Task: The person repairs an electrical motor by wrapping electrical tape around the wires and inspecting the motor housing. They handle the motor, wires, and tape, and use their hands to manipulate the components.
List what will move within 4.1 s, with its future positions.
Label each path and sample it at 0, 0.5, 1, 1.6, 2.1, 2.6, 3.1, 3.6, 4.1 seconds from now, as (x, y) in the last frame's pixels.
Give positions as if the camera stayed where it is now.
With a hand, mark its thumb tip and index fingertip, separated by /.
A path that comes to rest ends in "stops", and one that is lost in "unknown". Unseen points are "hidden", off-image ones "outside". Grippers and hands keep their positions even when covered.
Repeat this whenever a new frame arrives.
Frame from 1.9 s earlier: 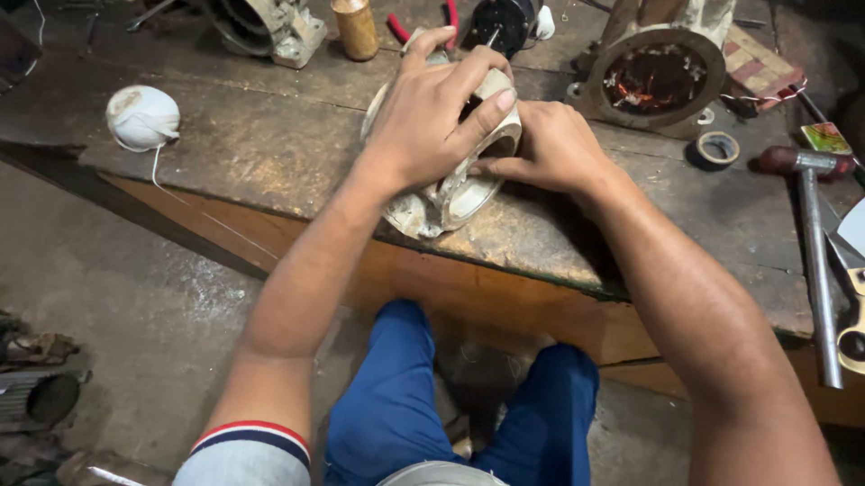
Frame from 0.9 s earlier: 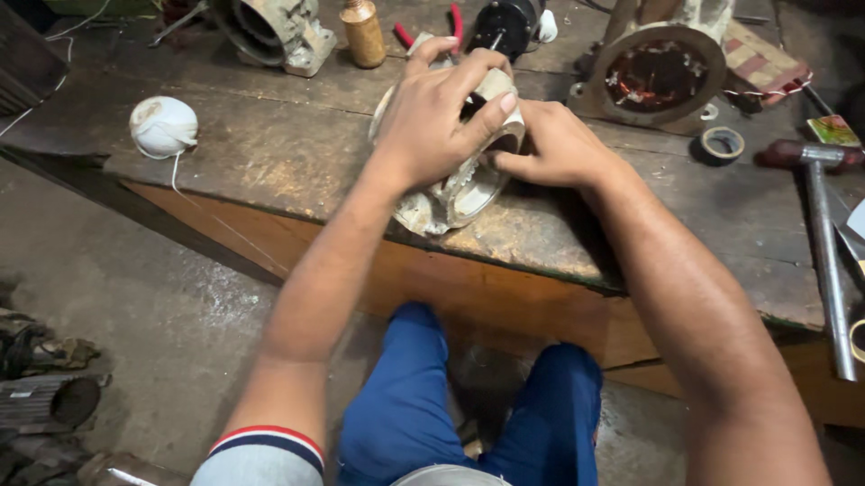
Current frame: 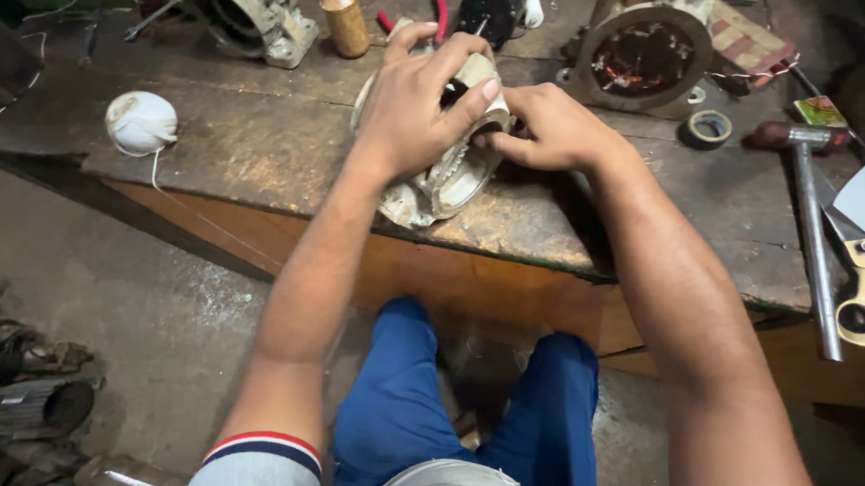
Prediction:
right hand: (486, 145)/(487, 117) (495, 141)/(496, 115) (489, 144)/(493, 113) (485, 142)/(506, 111) (489, 145)/(493, 102) (490, 142)/(495, 101) (493, 150)/(486, 95) stops

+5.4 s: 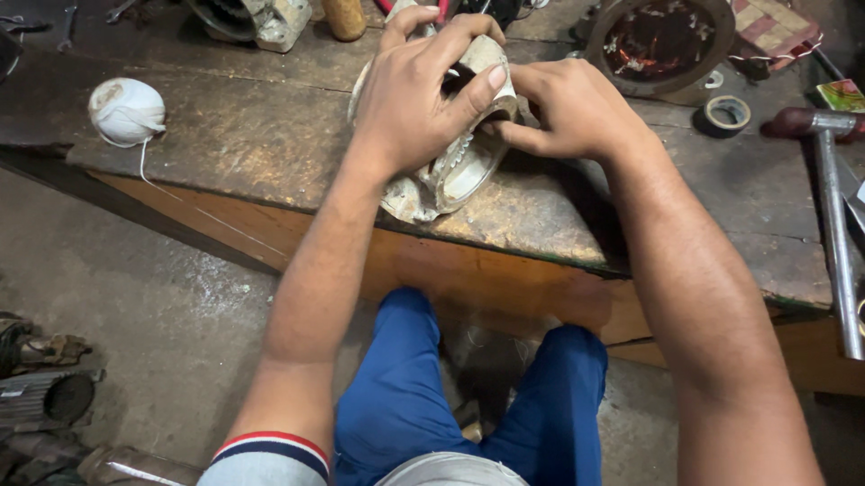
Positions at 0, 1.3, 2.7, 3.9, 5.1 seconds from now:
right hand: (505, 132)/(500, 86) (498, 124)/(508, 69) (502, 129)/(502, 84) (501, 130)/(504, 88) (499, 131)/(507, 91)

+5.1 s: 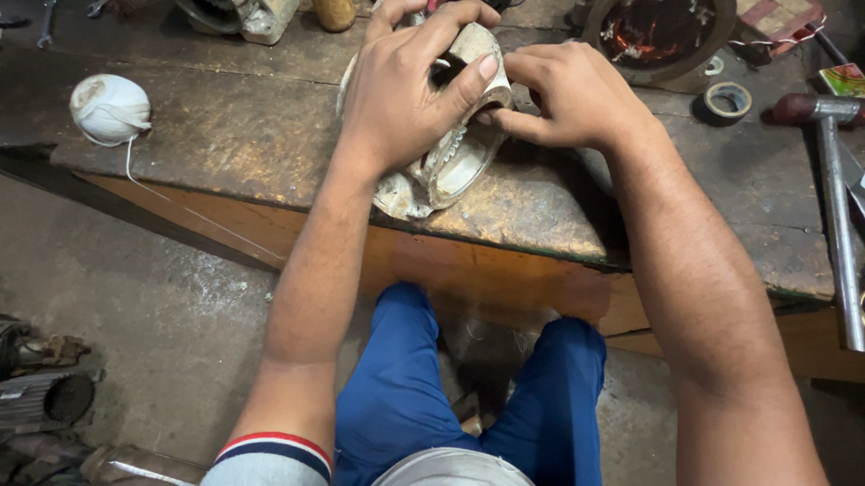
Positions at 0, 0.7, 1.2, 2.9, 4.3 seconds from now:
off-white metal motor housing: (424, 112) (426, 112) (425, 112) (435, 108) (426, 90)
left hand: (495, 66)/(488, 16) (494, 64)/(489, 18) (492, 63)/(486, 21) (486, 69)/(470, 1) (377, 414)/(354, 395)
right hand: (494, 122)/(502, 80) (495, 122)/(503, 80) (496, 122)/(505, 82) (540, 142)/(565, 90) (605, 435)/(585, 422)

